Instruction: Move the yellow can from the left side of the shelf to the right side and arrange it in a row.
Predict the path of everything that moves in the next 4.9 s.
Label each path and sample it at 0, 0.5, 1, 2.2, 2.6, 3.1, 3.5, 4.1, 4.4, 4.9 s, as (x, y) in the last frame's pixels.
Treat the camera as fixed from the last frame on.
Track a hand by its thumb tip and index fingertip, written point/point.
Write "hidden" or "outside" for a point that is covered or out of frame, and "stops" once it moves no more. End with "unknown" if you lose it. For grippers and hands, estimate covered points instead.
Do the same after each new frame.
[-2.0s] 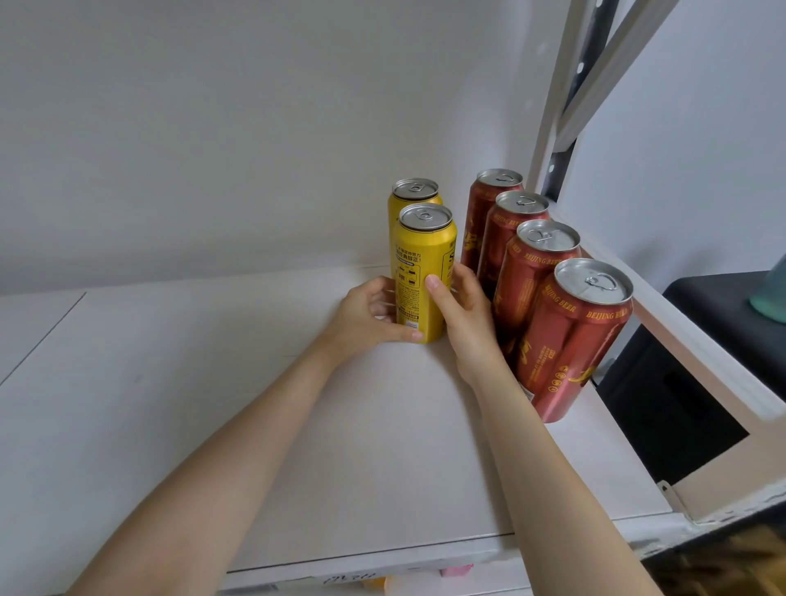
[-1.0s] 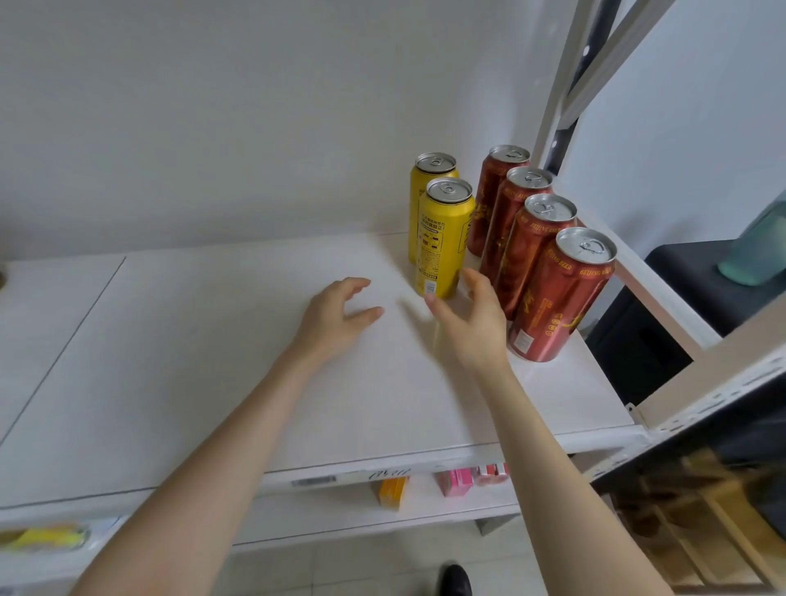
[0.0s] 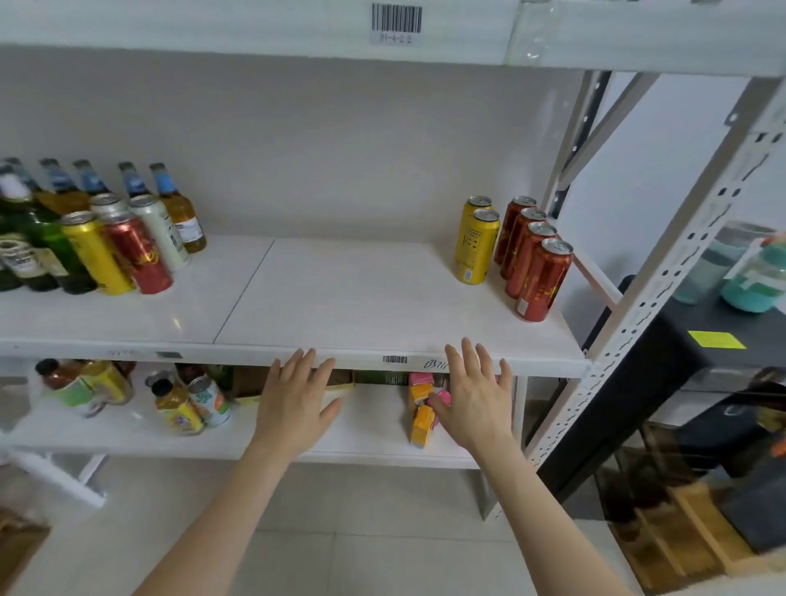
yellow beer can: (97, 253) (97, 253) (97, 253) (93, 252) (83, 246) (79, 259) (56, 275) outside outside (62, 304)
red beer can: (138, 253) (138, 253) (138, 253) (136, 253) (130, 249) (134, 269) (133, 290) (104, 315) (109, 311) (170, 319)
left hand: (331, 408)/(322, 371) (203, 402)/(198, 359) (57, 385)/(54, 346) (114, 284)/(110, 269) (110, 270)/(109, 258) (99, 272)/(104, 261) (76, 285)/(92, 279) (25, 303)/(49, 298) (32, 296)/(48, 292) (85, 310)/(105, 301)
right hand: (430, 386)/(451, 343) (294, 393)/(322, 346) (149, 383)/(171, 333) (123, 258)/(156, 244) (114, 252)/(144, 239) (127, 247)/(147, 257) (126, 264)/(152, 281) (92, 284)/(128, 304) (99, 279)/(133, 298) (165, 286)/(188, 303)

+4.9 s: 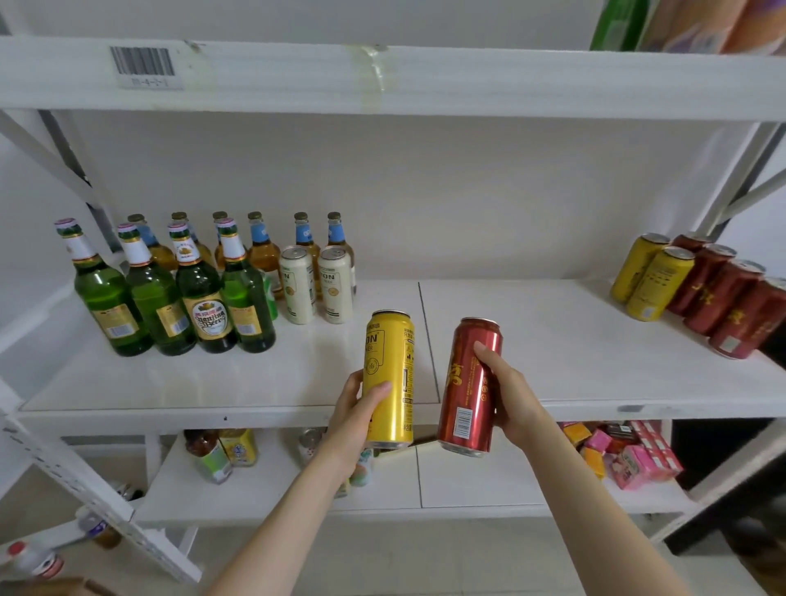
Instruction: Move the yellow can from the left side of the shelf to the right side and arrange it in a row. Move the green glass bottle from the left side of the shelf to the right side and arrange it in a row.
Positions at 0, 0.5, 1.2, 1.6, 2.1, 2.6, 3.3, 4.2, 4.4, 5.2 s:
yellow beer can: (389, 379) (546, 391) (726, 353) outside (729, 322) (709, 318) (686, 304) stops
red beer can: (470, 386) (622, 398) outside outside outside outside outside outside stops
left hand: (393, 382)/(384, 368) (544, 399)/(515, 376) (732, 367)/(681, 354) outside/(751, 350) (734, 348)/(693, 322) (715, 343)/(673, 316) (687, 328)/(652, 304) (679, 331)/(651, 308) (679, 331)/(642, 312) (684, 397)/(663, 362)
right hand: (470, 350)/(466, 364) (612, 358)/(594, 374) outside/(767, 343) outside outside outside outside (785, 340)/outside outside outside

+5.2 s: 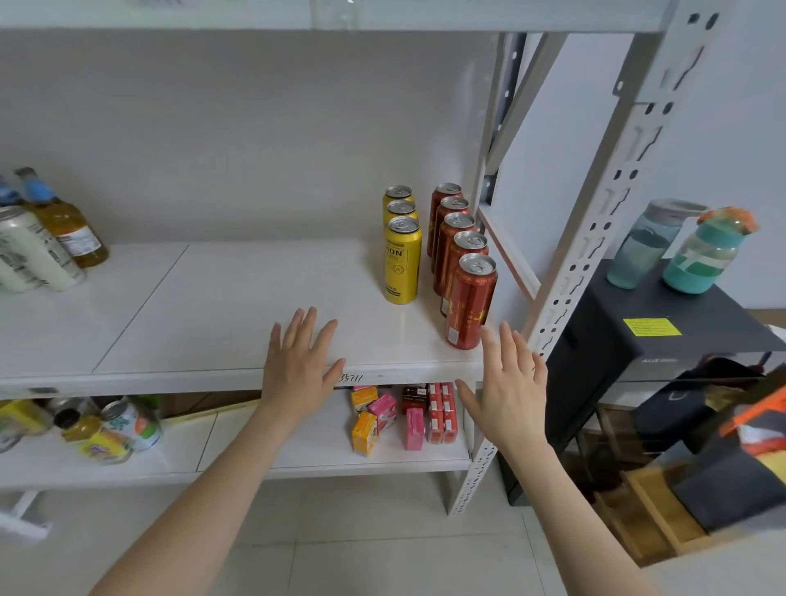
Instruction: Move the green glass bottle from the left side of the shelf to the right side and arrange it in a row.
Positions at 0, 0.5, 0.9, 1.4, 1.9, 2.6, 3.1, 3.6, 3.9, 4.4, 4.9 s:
left hand: (336, 364)/(325, 327) (213, 422)/(199, 379) (30, 466)/(21, 420) outside outside outside outside outside outside outside outside
right hand: (456, 381)/(487, 330) (336, 412)/(362, 353) (161, 444)/(189, 378) (27, 420)/(49, 358) outside outside outside outside outside outside outside

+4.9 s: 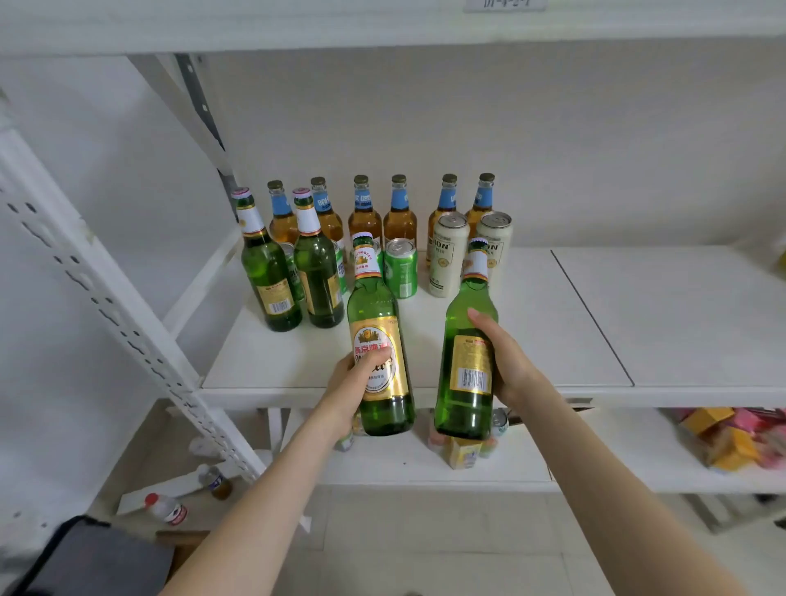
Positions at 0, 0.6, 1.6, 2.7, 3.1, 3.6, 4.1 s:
green glass beer bottle: (377, 348) (464, 349) outside outside (785, 242) stops
green glass beer bottle: (469, 354) (563, 361) outside outside outside outside outside
left hand: (390, 352)/(391, 353) (482, 361)/(469, 351) outside/(757, 323) outside (782, 266)/(755, 247) (778, 265)/(756, 244) outside/(752, 249)
right hand: (460, 315)/(451, 330) (558, 324)/(536, 336) outside outside outside outside outside

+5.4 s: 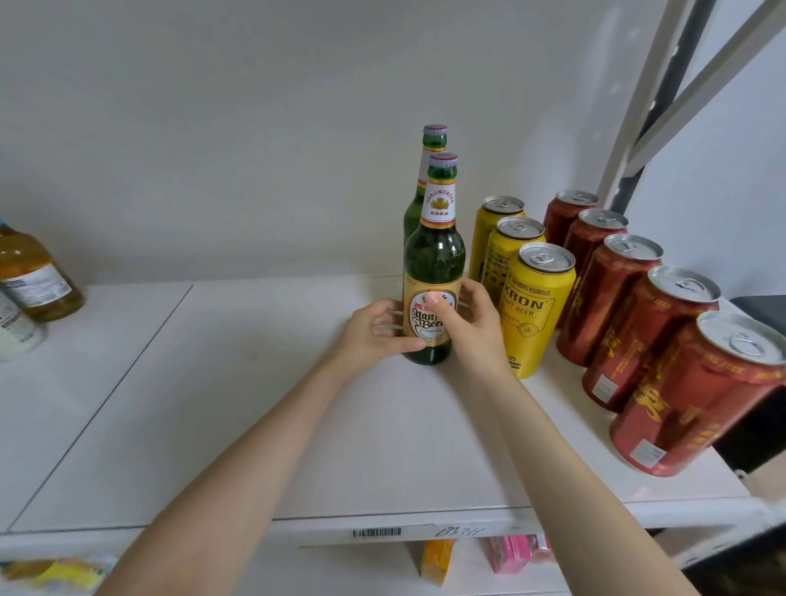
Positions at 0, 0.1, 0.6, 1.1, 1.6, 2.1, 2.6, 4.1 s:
left hand: (420, 346)/(411, 314) (421, 342)/(412, 311) (424, 333)/(413, 302) (423, 334)/(412, 303) (375, 344)/(357, 314) (309, 507)/(286, 449) outside/(105, 511) outside
right hand: (428, 294)/(446, 276) (429, 293)/(447, 274) (430, 285)/(447, 266) (430, 285)/(447, 267) (430, 334)/(467, 301) (427, 499)/(459, 421) outside/(337, 508) outside

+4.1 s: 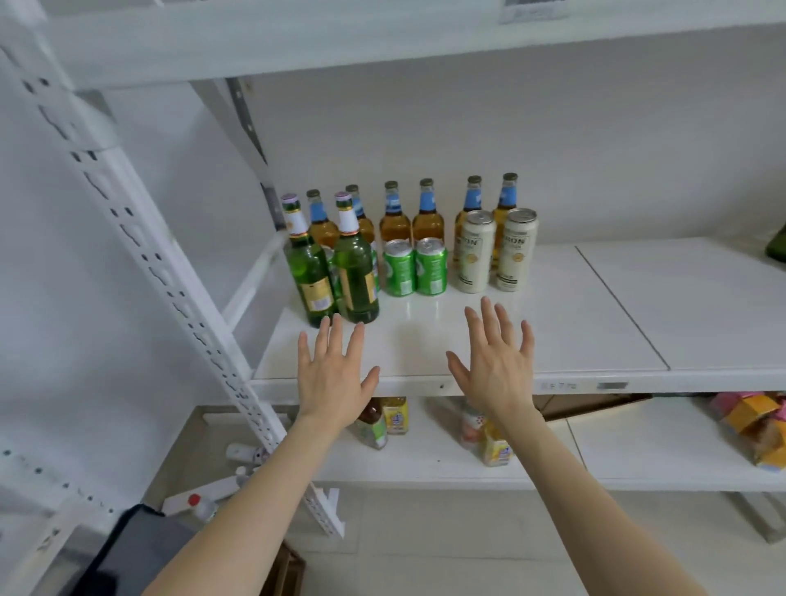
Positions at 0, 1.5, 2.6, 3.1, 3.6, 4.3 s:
green glass beer bottle: (309, 270) (314, 275) (302, 329) (316, 363) (438, 370) (707, 337)
green glass beer bottle: (355, 268) (357, 268) (391, 329) (437, 367) (627, 370) outside
left hand: (379, 361)/(357, 318) (328, 300)/(318, 275) (315, 333)/(315, 328) (327, 370)/(327, 360) (469, 383)/(446, 363) (762, 345)/(701, 335)
right hand: (450, 352)/(473, 312) (347, 279)/(360, 258) (381, 298)/(386, 314) (423, 334)/(430, 344) (628, 326)/(605, 336) outside

